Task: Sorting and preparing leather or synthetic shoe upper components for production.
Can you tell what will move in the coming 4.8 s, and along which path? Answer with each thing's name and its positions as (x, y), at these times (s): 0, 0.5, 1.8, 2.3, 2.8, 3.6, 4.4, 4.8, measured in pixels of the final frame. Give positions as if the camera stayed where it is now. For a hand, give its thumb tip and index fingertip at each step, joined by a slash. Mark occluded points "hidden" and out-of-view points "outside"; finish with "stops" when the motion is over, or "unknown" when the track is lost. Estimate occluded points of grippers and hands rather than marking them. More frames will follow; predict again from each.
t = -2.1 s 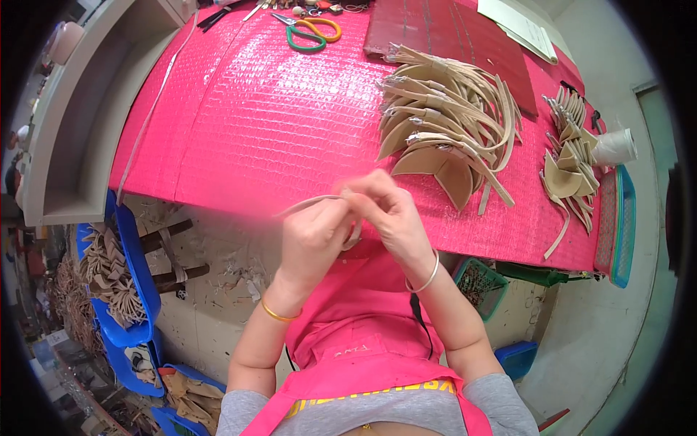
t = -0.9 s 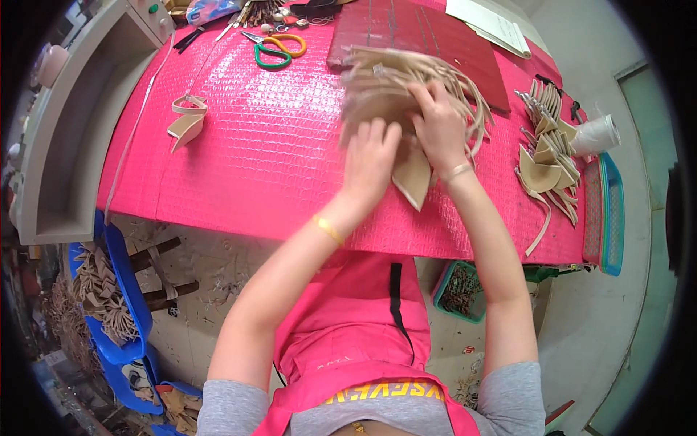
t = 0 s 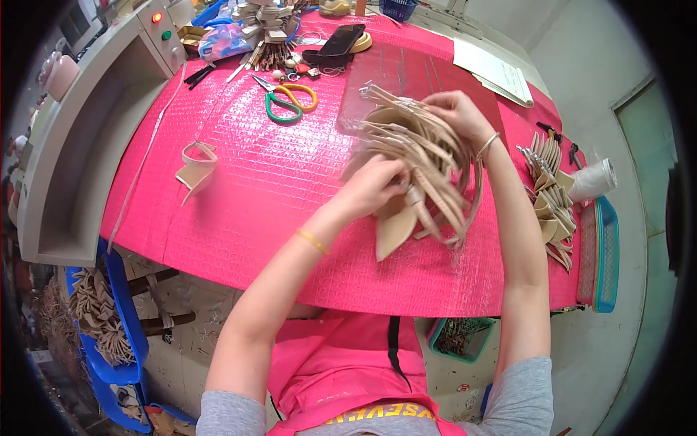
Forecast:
beige heel piece with buckle strap: (394, 221) (374, 260) (341, 292) (332, 290) (327, 283) (336, 288) (331, 285) (331, 292)
left hand: (400, 190)/(402, 182) (371, 226)/(374, 220) (334, 246)/(329, 246) (320, 236)/(320, 241) (328, 238)/(326, 235) (294, 221)/(302, 219) (309, 246)/(319, 241) (320, 262)/(329, 248)
right hand: (424, 110)/(421, 106) (394, 236)/(399, 227) (348, 265)/(355, 265) (339, 265)/(352, 267) (342, 257)/(349, 260) (404, 367)/(388, 352) (331, 273)/(331, 268) (334, 269)/(328, 266)

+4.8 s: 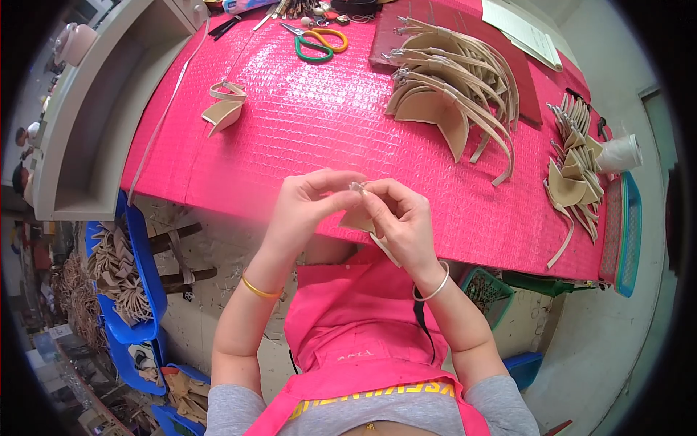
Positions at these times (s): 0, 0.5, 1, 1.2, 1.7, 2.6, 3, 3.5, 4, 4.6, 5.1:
beige heel piece with buckle strap: (362, 220) (371, 220) (383, 213) (384, 212) (388, 213) (362, 195) (371, 195) (365, 193) (365, 214) (215, 112) (225, 92)
left hand: (351, 187)/(361, 176) (361, 191)/(358, 178) (402, 196)/(421, 193) (401, 196)/(417, 196) (400, 209)/(416, 219) (371, 215)/(370, 180) (374, 215)/(377, 204) (377, 212)/(377, 202) (352, 174)/(355, 161) (202, 101)/(203, 94) (205, 106)/(193, 115)
right hand: (365, 196)/(359, 196) (394, 195)/(383, 190) (423, 234)/(414, 219) (418, 241)/(410, 232) (419, 202)/(423, 196) (390, 217)/(397, 225) (396, 210)/(404, 219) (387, 208)/(392, 207) (387, 173)/(390, 179) (402, 210)/(395, 205) (380, 226)/(376, 221)

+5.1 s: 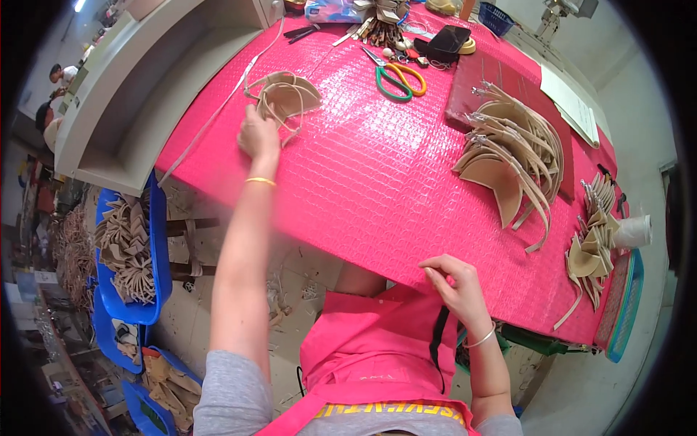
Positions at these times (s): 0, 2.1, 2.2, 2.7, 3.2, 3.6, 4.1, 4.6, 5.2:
beige heel piece with buckle strap: (495, 180) (444, 258) (441, 259) (446, 262) (439, 269) (447, 268) (440, 261) (449, 268) (467, 248)
left hand: (271, 110)/(256, 115) (403, 196)/(409, 185) (436, 203)/(448, 179) (459, 214)/(459, 210) (460, 223)/(463, 224) (469, 239)/(473, 227) (465, 234)/(468, 227) (471, 252)/(471, 249) (486, 262)/(494, 258)
right hand: (430, 273)/(426, 267) (485, 315)/(478, 304) (479, 315)/(470, 305) (487, 347)/(485, 341) (464, 244)/(458, 244) (474, 236)/(468, 234) (467, 247)/(461, 236) (466, 260)/(472, 243) (481, 292)/(486, 288)

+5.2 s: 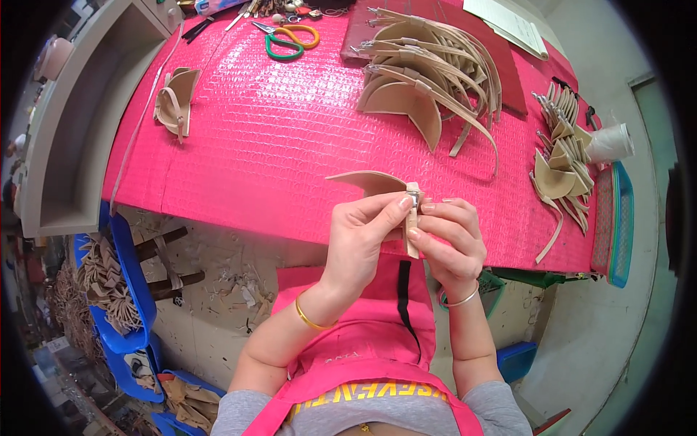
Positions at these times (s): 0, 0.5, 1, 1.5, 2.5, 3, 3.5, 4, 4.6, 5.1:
beige heel piece with buckle strap: (173, 107) (173, 107) (173, 107) (173, 107) (173, 107) (173, 107) (186, 92) (187, 69) stops
beige heel piece with buckle strap: (381, 191) (374, 189) (355, 188) (350, 186) (168, 117) (242, 102) (216, 111) (182, 99) stops
beige heel piece with buckle strap: (406, 104) (406, 104) (406, 104) (406, 104) (406, 104) (406, 104) (406, 104) (406, 104) (405, 160) (324, 211)
left hand: (402, 202)/(418, 196) (393, 197)/(409, 192) (379, 222)/(385, 197) (382, 211)/(392, 193) (182, 128)/(190, 131) (233, 150)/(235, 142) (181, 103)/(177, 86) (201, 126)/(198, 106) (373, 115)/(385, 104) (306, 164)/(314, 157)
right hand: (412, 240)/(411, 234) (413, 234)/(413, 227) (409, 213)/(408, 217) (406, 215)/(416, 225) (317, 191)/(309, 189) (255, 96)/(265, 75) (229, 85)/(238, 84) (194, 84)/(199, 63) (423, 139)/(423, 129) (448, 296)/(433, 279)

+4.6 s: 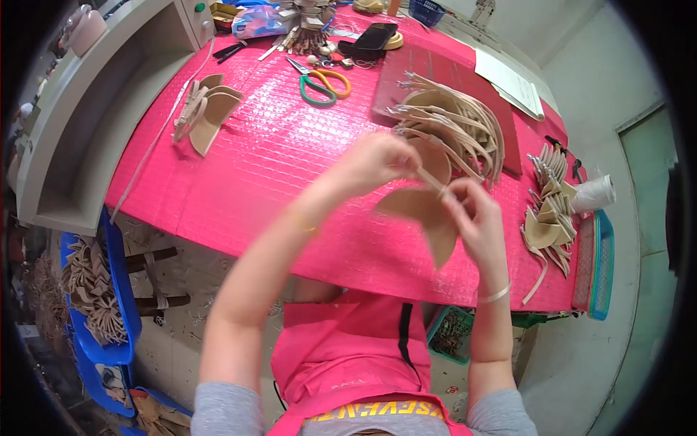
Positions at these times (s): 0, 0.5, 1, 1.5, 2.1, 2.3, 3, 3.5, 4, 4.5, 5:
beige heel piece with buckle strap: (427, 216) (351, 255) (356, 259) (351, 249) (365, 224) (372, 226) (371, 226) (346, 213) (335, 228) (348, 217) (231, 131)
left hand: (410, 176)/(420, 167) (341, 210)/(346, 204) (345, 206)/(353, 204) (345, 207)/(350, 199) (392, 227)/(399, 216) (396, 232)/(412, 225) (396, 236)/(408, 230) (378, 244)/(387, 224) (376, 245)/(380, 231) (362, 235)/(360, 220) (209, 138)/(176, 134)
right hand: (447, 201)/(448, 192) (457, 333)/(445, 319) (365, 223)/(361, 225) (366, 219)/(362, 216) (421, 232)/(423, 215) (416, 264)/(410, 253) (408, 277)/(404, 271) (403, 246)/(400, 251) (388, 246)/(394, 249) (368, 189)/(359, 186) (448, 150)/(454, 140)

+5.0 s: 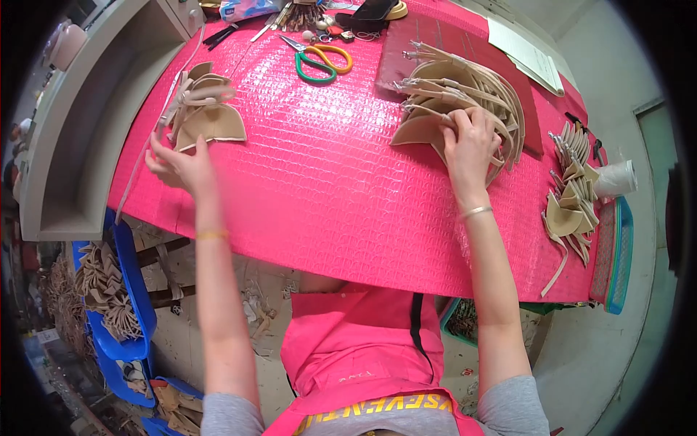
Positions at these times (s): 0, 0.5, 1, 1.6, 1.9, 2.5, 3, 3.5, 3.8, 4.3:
beige heel piece with buckle strap: (425, 133) (328, 225) (323, 241) (321, 245) (329, 245) (352, 216) (348, 220) (360, 234) (357, 229) (356, 229)
left hand: (191, 136)/(155, 138) (304, 168)/(307, 161) (314, 178)/(318, 177) (315, 191)/(321, 180) (331, 199)/(339, 190) (371, 211)/(392, 216) (376, 221)/(389, 215) (379, 238)/(396, 232) (382, 245)/(399, 232) (388, 250)/(398, 232)
right hand: (454, 125)/(460, 114) (449, 280)/(439, 262) (343, 237)/(337, 229) (334, 204)/(327, 202) (341, 198)/(333, 196) (396, 247)/(392, 237) (394, 281)/(385, 273) (397, 235)/(398, 228) (396, 231)/(400, 229) (396, 228)/(398, 222)

